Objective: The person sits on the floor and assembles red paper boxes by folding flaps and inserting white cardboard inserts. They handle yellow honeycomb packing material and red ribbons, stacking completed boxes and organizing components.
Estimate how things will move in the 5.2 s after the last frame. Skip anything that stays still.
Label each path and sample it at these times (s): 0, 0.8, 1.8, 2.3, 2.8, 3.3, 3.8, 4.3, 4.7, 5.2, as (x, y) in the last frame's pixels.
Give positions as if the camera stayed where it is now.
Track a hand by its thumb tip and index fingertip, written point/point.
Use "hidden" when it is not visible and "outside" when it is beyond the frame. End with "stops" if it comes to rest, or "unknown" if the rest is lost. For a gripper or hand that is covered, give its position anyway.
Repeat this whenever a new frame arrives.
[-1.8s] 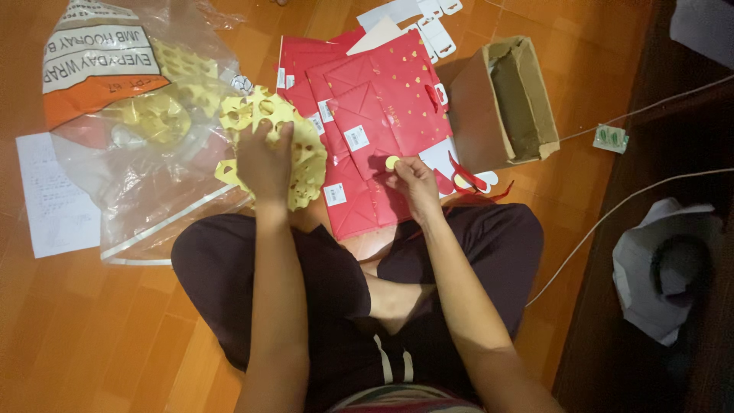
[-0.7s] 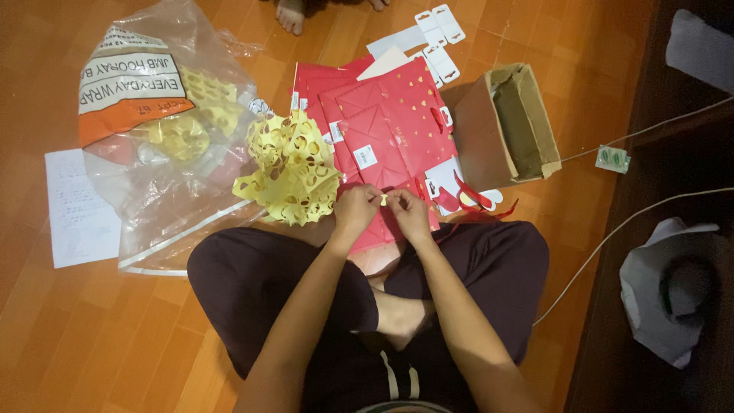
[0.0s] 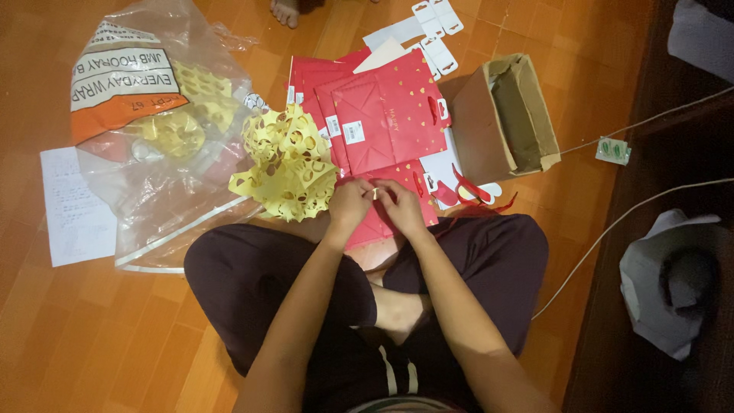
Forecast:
round yellow sticker: (375, 193) (374, 187) (360, 204) hidden hidden hidden hidden hidden hidden hidden
left hand: (372, 194)/(370, 191) (370, 184)/(374, 183) (355, 198)/(357, 192) (365, 233)/(364, 210) (366, 235)/(365, 210) (368, 229)/(365, 198) (375, 233)/(369, 196) (371, 223)/(370, 217) (372, 231)/(370, 223) (375, 236)/(381, 209)
right hand: (379, 191)/(377, 180) (381, 193)/(380, 184) (390, 192)/(390, 185) (386, 204)/(382, 196) (387, 208)/(380, 201) (383, 207)/(380, 201) (383, 205)/(380, 198) (386, 205)/(383, 191) (386, 207)/(383, 193) (393, 201)/(391, 186)

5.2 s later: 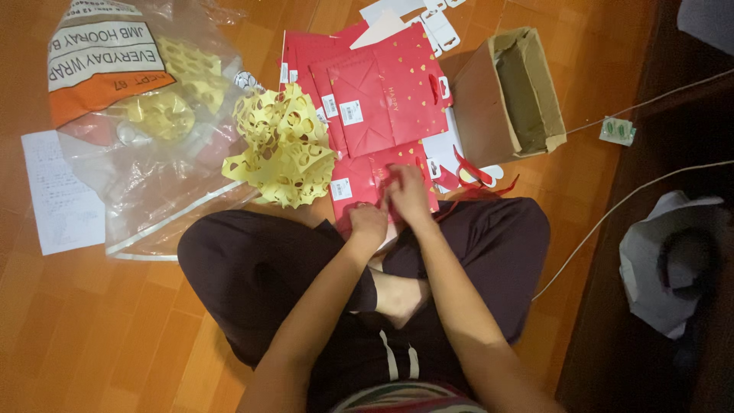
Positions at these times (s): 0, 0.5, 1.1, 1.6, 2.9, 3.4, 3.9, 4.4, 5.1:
yellow perforated sticker sheet: (282, 147) (282, 147) (282, 147) (282, 147) (280, 145) (285, 146) (294, 151) (293, 150) (299, 148)
red gift bag with gold hearts: (382, 184) (385, 183) (385, 182) (405, 182) (383, 99) stops
round yellow sticker: hidden hidden hidden hidden hidden hidden (348, 149) (366, 154) (399, 168)
left hand: (377, 219)/(382, 190) (379, 218)/(378, 187) (381, 217)/(378, 192) (397, 219)/(388, 187) (315, 134)/(310, 126) (330, 138)/(323, 136) (340, 149)/(340, 150) (335, 153)/(331, 155) (397, 174)/(394, 165)
right hand: (395, 182)/(393, 167) (424, 185)/(435, 177) (421, 186)/(429, 167) (453, 194)/(450, 181) (365, 180)/(360, 172) (369, 178)/(363, 172) (353, 156)/(353, 146) (373, 153)/(371, 155) (405, 171)/(406, 165)

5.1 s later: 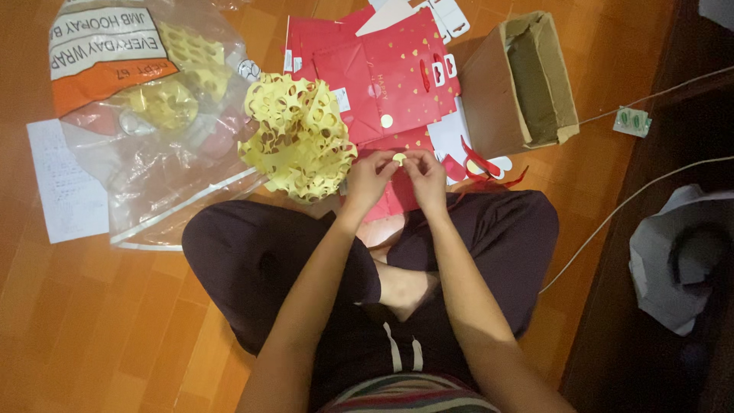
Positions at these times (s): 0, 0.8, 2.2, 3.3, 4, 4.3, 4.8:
yellow perforated sticker sheet: (298, 138) (298, 138) (289, 132) (287, 135) (292, 142) (291, 141) (275, 136)
round yellow sticker: hidden hidden hidden hidden (342, 131) (357, 135) (402, 162)
left hand: (396, 164)/(393, 155) (385, 159)/(387, 157) (286, 148)/(293, 144) (324, 131)/(318, 132) (331, 137)/(324, 140) (321, 132)/(313, 137) (353, 139)/(347, 118)
right hand: (405, 161)/(406, 155) (397, 165)/(395, 150) (332, 142)/(324, 133) (325, 188)/(316, 178) (344, 130)/(342, 128) (363, 136)/(361, 136) (406, 164)/(407, 156)

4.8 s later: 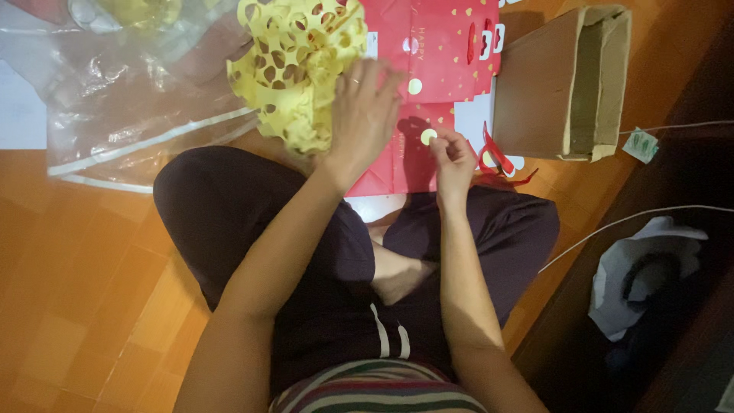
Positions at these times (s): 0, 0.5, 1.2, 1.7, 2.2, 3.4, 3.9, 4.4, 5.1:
round yellow sticker: (429, 137) (409, 142) (400, 140) (403, 144) (401, 143) (370, 163) (369, 171) stops
left hand: (396, 103)/(398, 76) (405, 140)/(405, 135) (396, 136)/(399, 134) (399, 137)/(400, 135) (398, 136)/(399, 133) (370, 144)/(371, 143) (371, 152)/(372, 150) stops
right hand: (434, 140)/(436, 132) (415, 143)/(417, 133) (407, 147)/(409, 132) (409, 148)/(412, 133) (412, 149)/(412, 136) (421, 151)/(413, 146) (414, 157)/(403, 152) stops

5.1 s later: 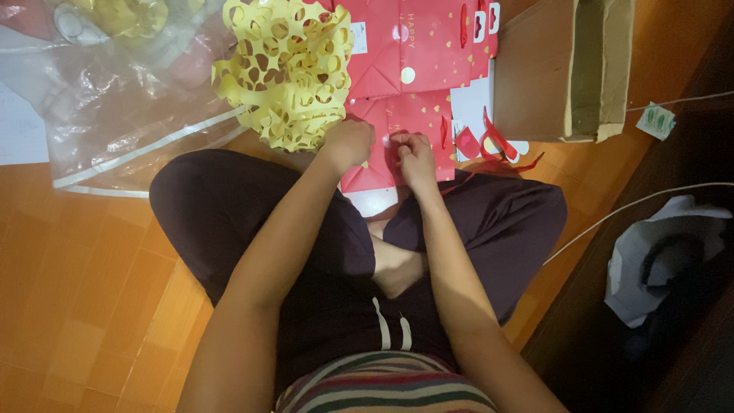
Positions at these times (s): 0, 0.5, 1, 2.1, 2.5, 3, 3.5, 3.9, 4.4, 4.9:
red gift bag with gold hearts: (396, 140) (396, 140) (396, 140) (395, 144) (400, 149) (411, 154) (416, 175) (427, 91) (420, 47) (441, 33)
stack of red gift bags: hidden hidden hidden outside outside outside outside outside outside (424, 6)
round yellow sticker: (365, 164) (363, 164) (362, 165) (574, 106) hidden hidden hidden hidden hidden hidden
left hand: (363, 148)/(367, 144) (363, 148)/(366, 144) (360, 145)/(360, 146) (371, 136)/(367, 111) (374, 149)/(372, 94) (382, 142)/(374, 135) (404, 186)/(406, 166) (388, 80)/(389, 67) (432, 7)/outside outside
right hand: (404, 148)/(394, 141) (402, 148)/(396, 139) (380, 174)/(389, 141) (587, 121)/(590, 102) (511, 113)/(508, 96) (472, 125)/(476, 114) (468, 134)/(463, 138) (484, 115)/(498, 102) (438, 111)/(442, 104) (451, 87)/(441, 78)

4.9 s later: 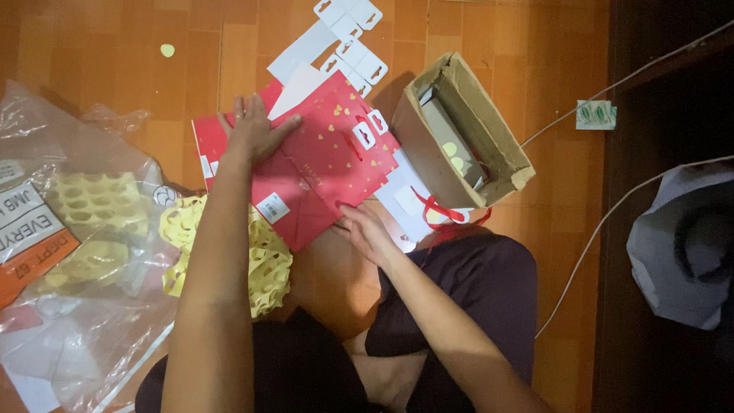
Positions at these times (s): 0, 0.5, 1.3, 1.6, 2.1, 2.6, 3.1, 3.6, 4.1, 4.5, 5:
yellow perforated sticker sheet: (229, 258) (229, 258) (146, 311) (120, 324) stops
red gift bag with gold hearts: (315, 164) (317, 180) (266, 217) (263, 221) (275, 233) (292, 240) hidden hidden hidden hidden hidden
stack of red gift bags: (292, 149) (307, 163) (302, 172) (294, 179) (298, 190) (300, 206) (323, 281) (308, 290) (306, 312) (308, 315) (317, 305)
left hand: (303, 121)/(253, 94) (286, 140)/(254, 142) (214, 298)/(188, 260) (233, 211)/(201, 171) (267, 197)/(241, 185) (290, 216)/(255, 188) (327, 293)/(306, 276) (321, 311)/(292, 270) (320, 315)/(300, 285) (332, 315)/(319, 278) (339, 323)/(312, 279)
right hand: (344, 205)/(337, 196) (345, 205)/(343, 194) (343, 203)/(342, 193) (340, 205)/(341, 196) (336, 210)/(339, 197) (362, 206)/(338, 206) (425, 256)/(457, 209) (407, 269)/(406, 218) (399, 288)/(400, 230) (336, 343)/(329, 291) (361, 275)/(359, 256)

